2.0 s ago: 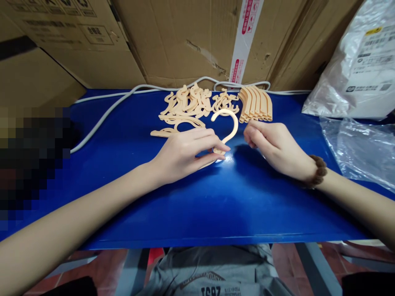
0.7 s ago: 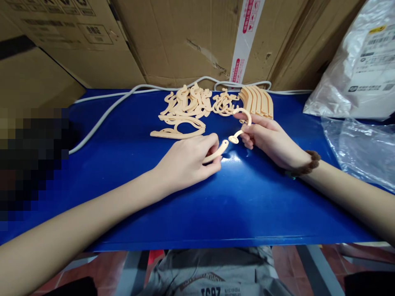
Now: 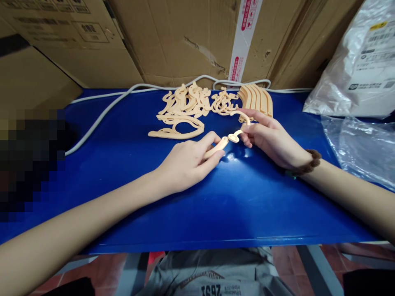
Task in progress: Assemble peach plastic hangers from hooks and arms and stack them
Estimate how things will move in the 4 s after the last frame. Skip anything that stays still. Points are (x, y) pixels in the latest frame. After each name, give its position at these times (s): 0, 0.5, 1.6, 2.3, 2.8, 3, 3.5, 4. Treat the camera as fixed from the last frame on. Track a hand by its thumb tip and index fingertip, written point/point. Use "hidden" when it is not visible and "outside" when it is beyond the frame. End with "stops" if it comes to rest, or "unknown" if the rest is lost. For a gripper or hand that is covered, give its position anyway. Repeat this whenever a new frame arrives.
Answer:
peach curved hanger arm: (207, 155) (212, 154) (204, 161) (203, 162) (201, 160) stops
left hand: (223, 152)/(219, 152) (224, 154)/(222, 151) (222, 159)/(219, 154) (224, 160)/(222, 152) (223, 159)/(217, 153) (225, 160)/(215, 155) (226, 164)/(212, 160) (224, 160)/(224, 153)
right hand: (242, 128)/(234, 112) (239, 131)/(235, 110) (238, 137)/(235, 114) (239, 138)/(233, 115) (239, 138)/(231, 109) (239, 139)/(230, 111) (238, 141)/(227, 114) (237, 142)/(229, 117)

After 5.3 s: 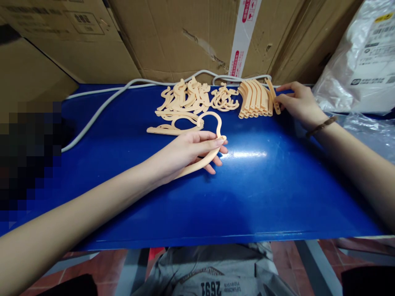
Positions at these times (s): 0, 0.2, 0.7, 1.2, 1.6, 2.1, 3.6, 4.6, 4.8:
peach plastic hanger hook: (219, 121) (224, 120) (222, 116) (219, 113) (216, 112) (219, 113) (219, 115) (222, 115) (222, 115)
peach curved hanger arm: (273, 94) (290, 75) (298, 69) (259, 107) (243, 148) (244, 148) (243, 151) stops
left hand: (228, 141)/(228, 149) (224, 142)/(231, 142) (222, 139)/(229, 139) (220, 132)/(226, 135) (215, 131)/(224, 130) (218, 133)/(226, 132) (220, 137)/(227, 138) (222, 140)/(227, 139) (221, 140)/(227, 138)
right hand: (275, 100)/(276, 92) (289, 90)/(293, 73) (294, 86)/(292, 72) (253, 105)/(244, 116) (232, 152)/(223, 146) (230, 149)/(225, 142) (230, 153)/(222, 149) (231, 155)/(223, 153) (230, 155)/(223, 152)

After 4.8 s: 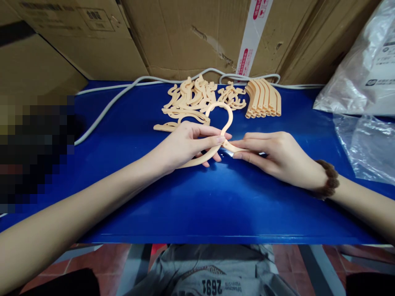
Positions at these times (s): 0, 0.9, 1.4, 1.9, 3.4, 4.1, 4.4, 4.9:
peach plastic hanger hook: (230, 114) (227, 116) (228, 119) (243, 121) (239, 118) (234, 125) (237, 129) (237, 131)
peach curved hanger arm: (199, 160) (203, 159) (204, 161) (192, 149) (189, 146) (222, 164) (229, 161) (235, 155)
peach curved hanger arm: (252, 152) (252, 152) (254, 152) (259, 157) (244, 120) (234, 121) (239, 123) (240, 126)
left hand: (228, 140)/(234, 138) (225, 138)/(228, 150) (227, 141)/(227, 157) (226, 153)/(219, 150) (226, 151)/(216, 148) (231, 168)/(228, 160) (229, 165)/(228, 158) (224, 156)/(231, 152)
right hand: (237, 155)/(229, 152) (236, 152)/(227, 152) (236, 153)/(227, 154) (240, 159)/(227, 153) (243, 151)/(227, 133) (243, 142)/(244, 144) (253, 138)/(248, 138) (255, 135)/(247, 135)

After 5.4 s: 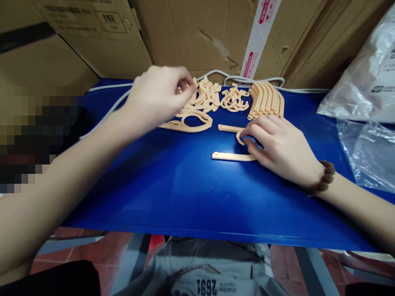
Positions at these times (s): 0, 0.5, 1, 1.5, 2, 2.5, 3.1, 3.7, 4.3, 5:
peach plastic hanger hook: (239, 134) (240, 133) (241, 131) (247, 131) (251, 130) (249, 132) (249, 129) (250, 126) (248, 127) (245, 131)
peach curved hanger arm: (239, 129) (245, 130) (247, 129) (257, 125) (260, 123) (257, 126) (255, 123) (257, 120) (256, 122) (252, 125)
small peach hanger end piece: (178, 92) (178, 92) (177, 95) (174, 94) (206, 69) (220, 132) (213, 139) (213, 145) (212, 148) (215, 153)
left hand: (193, 88)/(192, 90) (182, 89)/(169, 91) (182, 93)/(171, 91) (184, 84)/(173, 89) (204, 75)/(196, 80) (221, 139)/(220, 143) (223, 139)/(225, 146) (220, 146)/(211, 154) (221, 156)/(208, 157) (222, 155)/(206, 155)
right hand: (246, 140)/(243, 138) (230, 166)/(226, 150) (232, 157)/(232, 155) (234, 160)/(234, 155) (238, 156)/(238, 155) (239, 156)/(238, 155) (233, 156)/(231, 151) (234, 155)/(232, 149) (233, 155)/(231, 152) (233, 157)/(231, 154)

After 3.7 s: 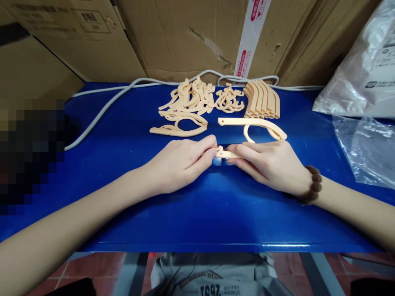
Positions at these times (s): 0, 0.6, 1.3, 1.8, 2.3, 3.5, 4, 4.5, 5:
peach plastic hanger hook: (247, 128) (244, 129) (242, 133) (240, 137) (241, 135) (247, 126) (247, 126) (242, 134) (244, 130)
peach curved hanger arm: (254, 122) (252, 123) (249, 127) (248, 132) (248, 130) (258, 118) (257, 118) (250, 128) (254, 123)
small peach hanger end piece: (209, 153) (208, 155) (212, 160) (215, 161) (216, 160) (209, 154) (209, 157) stops
left hand: (216, 151)/(208, 160) (219, 161)/(205, 162) (219, 160)/(203, 160) (220, 160)/(202, 162) (219, 163)/(204, 161) (221, 155)/(204, 163) (222, 164)/(207, 158) (222, 160)/(205, 156) (217, 162)/(203, 156)
right hand: (232, 159)/(230, 153) (231, 160)/(229, 155) (231, 162)/(228, 157) (231, 165)/(226, 162) (232, 164)/(227, 161) (232, 159)/(232, 151) (231, 160)/(230, 152) (232, 163)/(226, 157) (231, 163)/(228, 156)

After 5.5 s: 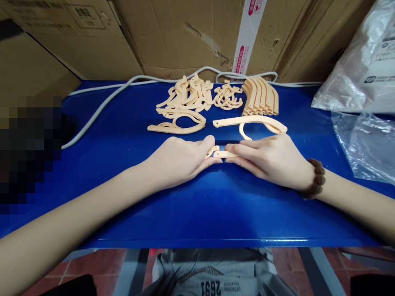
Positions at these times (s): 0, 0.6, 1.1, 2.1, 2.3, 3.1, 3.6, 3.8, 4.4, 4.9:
peach plastic hanger hook: (242, 126) (243, 125) (243, 125) (238, 133) (240, 131) (240, 128) (239, 126) (239, 127) (244, 121) (240, 109)
peach curved hanger arm: (238, 155) (236, 155) (237, 155) (237, 157) (237, 156) (236, 157) (236, 155) (236, 154) (236, 155) (239, 142)
peach curved hanger arm: (252, 119) (253, 117) (253, 116) (246, 129) (248, 125) (250, 122) (248, 120) (248, 120) (251, 116) (247, 105)
small peach hanger end piece: (208, 154) (207, 153) (208, 154) (213, 157) (214, 156) (207, 159) (207, 160) (207, 159) (204, 158) (200, 149)
left hand: (218, 157)/(202, 152) (218, 156)/(204, 153) (219, 159)/(204, 154) (217, 159)/(201, 158) (218, 158)/(204, 158) (214, 158)/(204, 159) (216, 164)/(205, 160) (215, 164)/(205, 160) (214, 157)/(211, 153) (208, 146)/(204, 142)
right hand: (230, 159)/(227, 152) (230, 158)/(229, 150) (231, 158)/(228, 150) (230, 162)/(231, 163) (231, 159)/(229, 156) (230, 160)/(227, 155) (229, 157)/(228, 154) (228, 156)/(227, 153) (228, 160)/(230, 151) (250, 122)/(251, 122)

